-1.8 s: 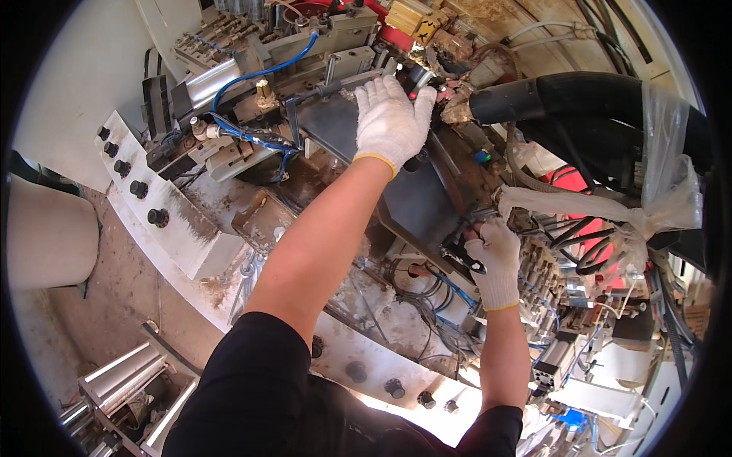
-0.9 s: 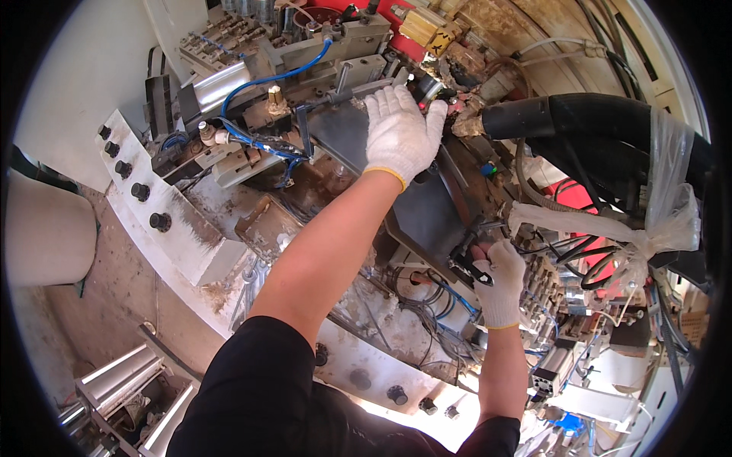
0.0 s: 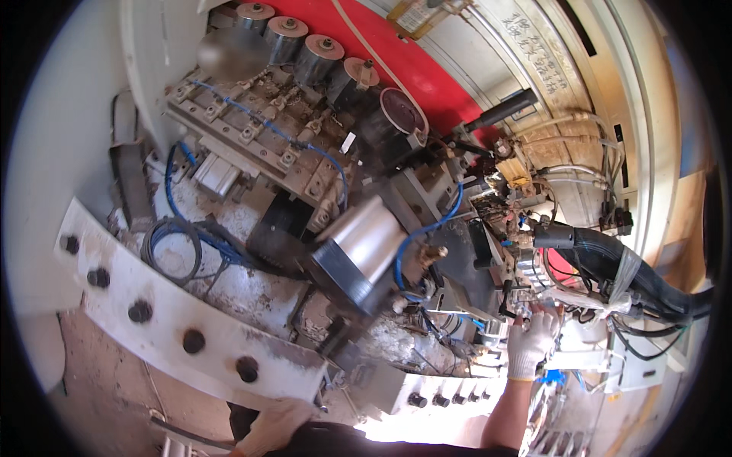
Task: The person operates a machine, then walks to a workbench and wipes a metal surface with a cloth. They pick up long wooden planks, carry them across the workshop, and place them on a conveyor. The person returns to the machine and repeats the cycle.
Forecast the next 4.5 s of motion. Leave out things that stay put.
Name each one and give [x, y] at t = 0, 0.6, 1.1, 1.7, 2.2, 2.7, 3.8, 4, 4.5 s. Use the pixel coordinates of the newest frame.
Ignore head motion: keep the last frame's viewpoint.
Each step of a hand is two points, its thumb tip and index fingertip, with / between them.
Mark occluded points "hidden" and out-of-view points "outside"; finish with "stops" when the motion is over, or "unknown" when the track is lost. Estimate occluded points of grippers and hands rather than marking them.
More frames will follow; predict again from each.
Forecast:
loose brown edge banding strip: hidden hidden hidden hidden hidden [527, 355] [521, 440] [540, 412] [508, 421]
left hand: [308, 418]/[314, 414] [267, 391]/[275, 392] [284, 415]/[280, 395] [276, 405]/[284, 390] [275, 390]/[284, 383] [237, 383]/[249, 383] [519, 454]/[527, 446] [526, 442]/[530, 432] [517, 446]/[518, 443]
right hand: [520, 322]/[531, 311] [509, 291]/[515, 286] [501, 279]/[508, 280] [501, 281]/[505, 282] [503, 289]/[510, 286] [456, 409]/[463, 403] outside/[514, 453] [500, 454]/[508, 448] outside/[522, 453]

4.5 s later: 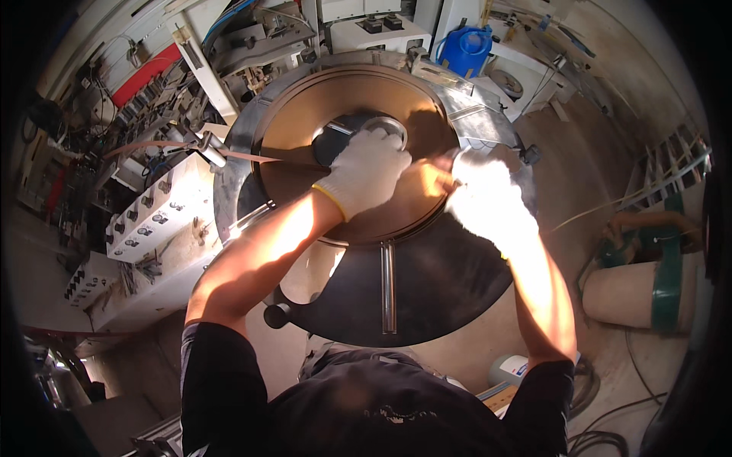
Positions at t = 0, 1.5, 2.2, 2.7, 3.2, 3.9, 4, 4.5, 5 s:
roll of brown edge banding: [355, 154] [369, 158] stops
loose brown edge banding strip: [280, 162] [500, 316] [578, 263] [493, 223] [503, 166] stops
left hand: [395, 174]/[391, 167] [510, 270]/[486, 262] [533, 346]/[531, 342] [469, 285]/[462, 286] [505, 213]/[499, 212] [610, 194]/[610, 188] [613, 193]/[614, 188] [631, 185]/[627, 178] [527, 265]/[510, 274]
right hand: [444, 191]/[440, 177] [451, 390]/[457, 385] [540, 206]/[540, 194] [527, 174]/[516, 160] [546, 174]/[533, 160] [579, 249]/[575, 246] [583, 249]/[579, 248] [615, 186]/[611, 187] [589, 191]/[587, 189]

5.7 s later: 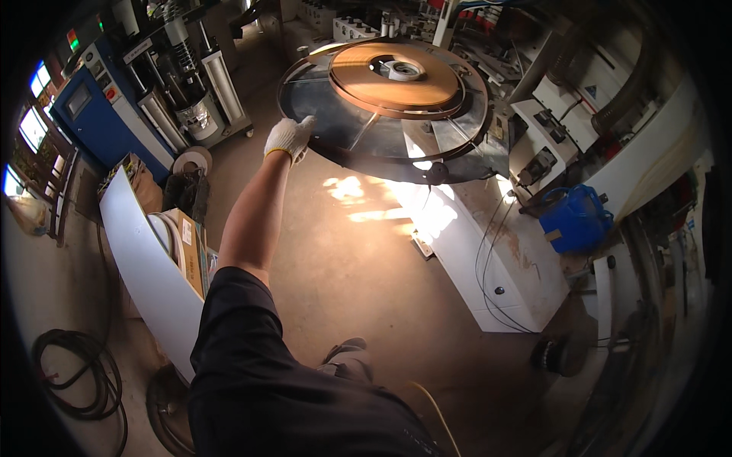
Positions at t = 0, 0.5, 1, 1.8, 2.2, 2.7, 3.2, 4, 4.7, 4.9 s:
loose brown edge banding strip: [383, 159] [398, 159] [387, 125] [387, 125] [387, 125] [387, 125] [381, 144] [453, 170] [437, 183] [386, 147]
yellow air hose: [437, 414] outside outside outside outside hidden hidden hidden hidden hidden
left hand: [306, 124]/[305, 142] [333, 129]/[324, 158] outside outside [291, 361]/[283, 338] [325, 140]/[326, 123] [350, 130]/[347, 121] [330, 127]/[328, 121] [330, 129]/[339, 115] [321, 106]/[328, 91]
right hand: [420, 425]/[426, 423] [406, 442]/[409, 440] outside outside [391, 451]/[397, 433] [395, 150]/[400, 144] [406, 141]/[407, 139] [484, 93]/[487, 95] [496, 102]/[504, 104] [528, 129]/[534, 124]

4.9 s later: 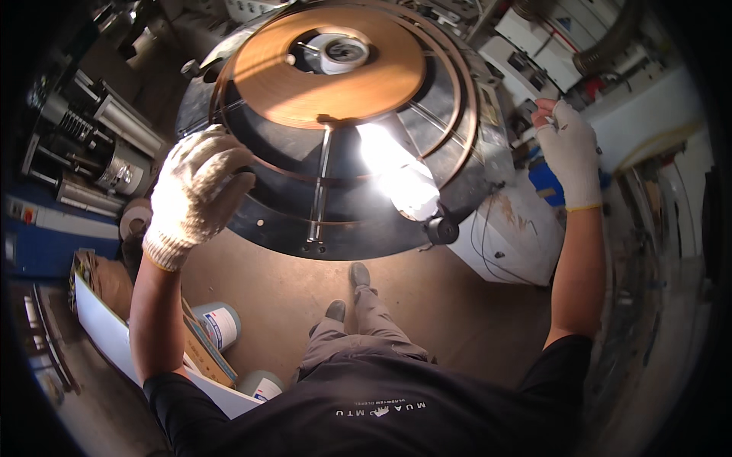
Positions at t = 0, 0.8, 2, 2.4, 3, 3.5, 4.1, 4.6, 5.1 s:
left hand: [244, 178]/[245, 156] outside [554, 423]/[550, 418] [550, 423]/[547, 422] [550, 446]/[546, 446] [609, 398]/[606, 397] [605, 380]/[605, 379] [642, 348]/[640, 347] [650, 321]/[648, 321]
right hand: [538, 117]/[541, 105] [450, 442]/[450, 437] unknown

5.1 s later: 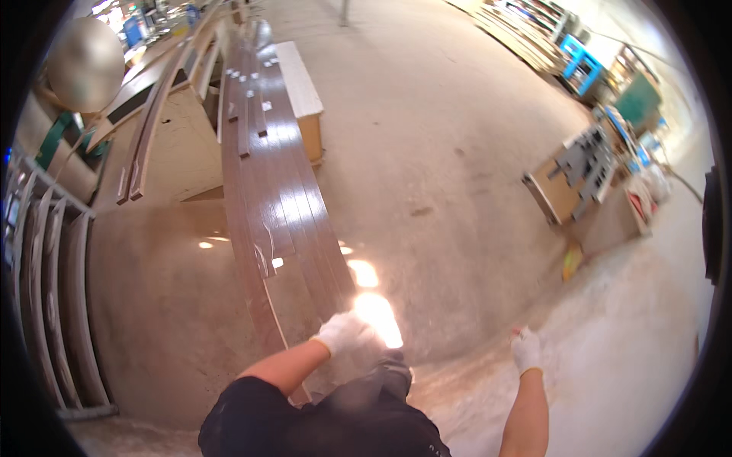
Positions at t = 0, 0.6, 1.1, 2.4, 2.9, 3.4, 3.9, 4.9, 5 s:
long brown wooden planks: [166, 86] [166, 86] [166, 86] [166, 86] [166, 86] [166, 86] [213, 8] stops
swivel console with monitor and keyboard: hidden hidden hidden hidden hidden outside outside [178, 3] [177, 3]
left hand: [369, 331]/[365, 328] [446, 280]/[435, 285] [432, 160]/[423, 168] [335, 37]/[331, 43] [300, 24]/[297, 30] [250, 3]/[245, 3] [219, 4]/[212, 5] [213, 12]/[205, 14] [213, 12]/[206, 14]
right hand: [510, 333]/[510, 328] [504, 282]/[501, 282] [487, 177]/[482, 179] outside outside outside outside outside outside

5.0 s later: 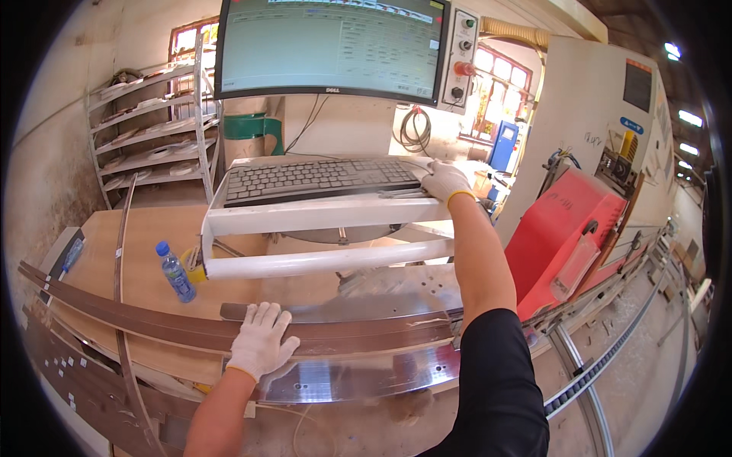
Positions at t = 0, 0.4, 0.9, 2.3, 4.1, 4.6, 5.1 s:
long brown wooden planks: [229, 336] [231, 337] [233, 337] [272, 332] [244, 330] stops
swivel console with monitor and keyboard: [327, 177] [327, 179] [326, 178] [248, 237] stops
left hand: [294, 341]/[285, 314] [291, 342]/[282, 315] [290, 342]/[281, 315] [270, 334]/[272, 308] [174, 337]/[175, 302] [141, 326]/[155, 298] [131, 323]/[144, 296]
right hand: [424, 179]/[432, 167] [429, 179]/[430, 176] [433, 178]/[434, 176] [402, 209]/[400, 194] [359, 326]/[360, 303] [359, 317]/[365, 291] [317, 331]/[324, 304]

